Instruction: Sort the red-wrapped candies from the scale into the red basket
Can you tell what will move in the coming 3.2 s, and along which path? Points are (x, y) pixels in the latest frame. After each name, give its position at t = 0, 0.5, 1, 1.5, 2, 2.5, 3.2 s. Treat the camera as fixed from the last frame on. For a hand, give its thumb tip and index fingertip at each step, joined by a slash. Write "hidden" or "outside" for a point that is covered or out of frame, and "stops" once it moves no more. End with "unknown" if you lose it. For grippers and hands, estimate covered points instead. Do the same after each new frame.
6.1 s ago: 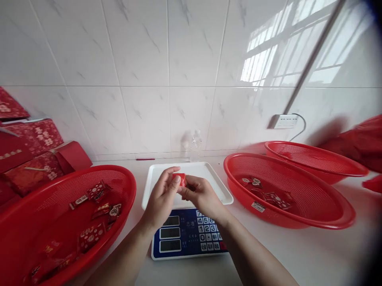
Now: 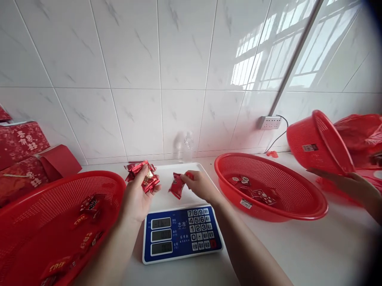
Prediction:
handful of red-wrapped candies: (143, 176) (162, 179) (171, 189) (173, 189) (149, 174) (156, 175) (159, 179)
left hand: (149, 165)/(148, 166) (170, 178)/(167, 170) (173, 199)/(167, 161) (178, 191)/(181, 175) (153, 168)/(154, 170) (162, 173)/(158, 169) (166, 178)/(161, 174)
right hand: (182, 174)/(188, 185) (180, 167)/(173, 163) (175, 172)/(169, 173) (178, 171)/(168, 176) (189, 162)/(183, 160) (181, 187)/(181, 179) (183, 178)/(182, 176)

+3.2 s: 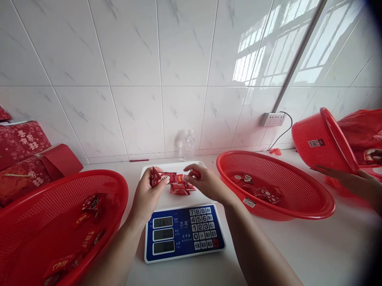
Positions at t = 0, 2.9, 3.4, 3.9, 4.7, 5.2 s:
handful of red-wrapped candies: (160, 178) (172, 183) (172, 183) (172, 183) (176, 183) (178, 184)
right hand: (185, 177)/(184, 174) (178, 186)/(177, 182) (196, 163)/(198, 154) (182, 179)/(181, 170) (176, 180)/(179, 184) (188, 176)/(181, 176)

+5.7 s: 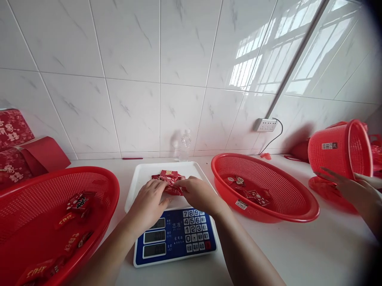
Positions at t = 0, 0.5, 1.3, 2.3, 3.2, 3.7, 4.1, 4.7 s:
narrow red candy with gold lettering: hidden hidden (160, 169) (172, 179) (183, 172) (184, 181) (182, 182) (177, 183)
left hand: (171, 196)/(173, 186) (170, 194)/(172, 187) (154, 173)/(154, 174) (168, 181)/(171, 180) (162, 175)/(163, 174) (164, 177)/(166, 176) (165, 177)/(166, 176) (167, 180)/(169, 175)
right hand: (184, 188)/(174, 191) (182, 187)/(170, 187) (177, 193)/(171, 187) (176, 180)/(176, 182) (187, 172)/(189, 178) (184, 177)/(185, 179) (184, 177)/(183, 178) (194, 162)/(196, 173)

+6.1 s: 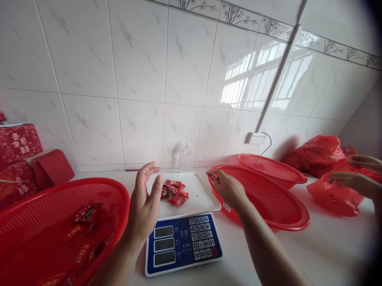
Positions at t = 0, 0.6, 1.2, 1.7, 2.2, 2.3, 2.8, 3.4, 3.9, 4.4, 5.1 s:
small red-wrapped candy: hidden hidden hidden hidden hidden hidden hidden (181, 186) (181, 186) (184, 190) (187, 196)
left hand: (159, 176)/(155, 165) (175, 189)/(178, 183) (177, 203)/(180, 198) (174, 191)/(177, 191) (175, 201)/(178, 196) (175, 202)/(178, 197) (178, 204)/(177, 196) (179, 203)/(176, 196) (181, 201)/(179, 196) stops
right hand: (216, 180)/(213, 175) (184, 194)/(178, 191) (205, 183)/(201, 172) (179, 204)/(176, 198) (218, 170)/(221, 158) (204, 179)/(201, 170) (187, 200)/(172, 188) (213, 173)/(213, 164) (177, 194)/(175, 188) (176, 195)/(172, 189) (187, 199)/(182, 198)

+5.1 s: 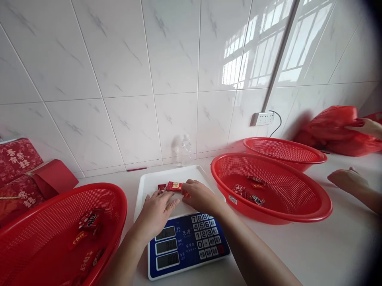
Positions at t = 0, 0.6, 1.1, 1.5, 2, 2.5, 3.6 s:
rectangular red and gold candy: (175, 187) (175, 187) (175, 186) (177, 191) (193, 167) (242, 175) (242, 175)
dark red candy with white emblem: (162, 188) (163, 190) (161, 186) (164, 186) (170, 187) (175, 190) (202, 167)
left hand: (178, 200)/(178, 193) (164, 201)/(166, 203) (156, 195)/(165, 193) (159, 195)/(167, 193) (168, 189)/(167, 190) (172, 191)/(170, 191) (169, 186)/(167, 197)
right hand: (186, 197)/(182, 196) (222, 168)/(213, 167) (180, 197)/(171, 192) (183, 193)/(180, 191) (200, 166)/(195, 167) (186, 174)/(184, 170) (200, 166)/(204, 173)

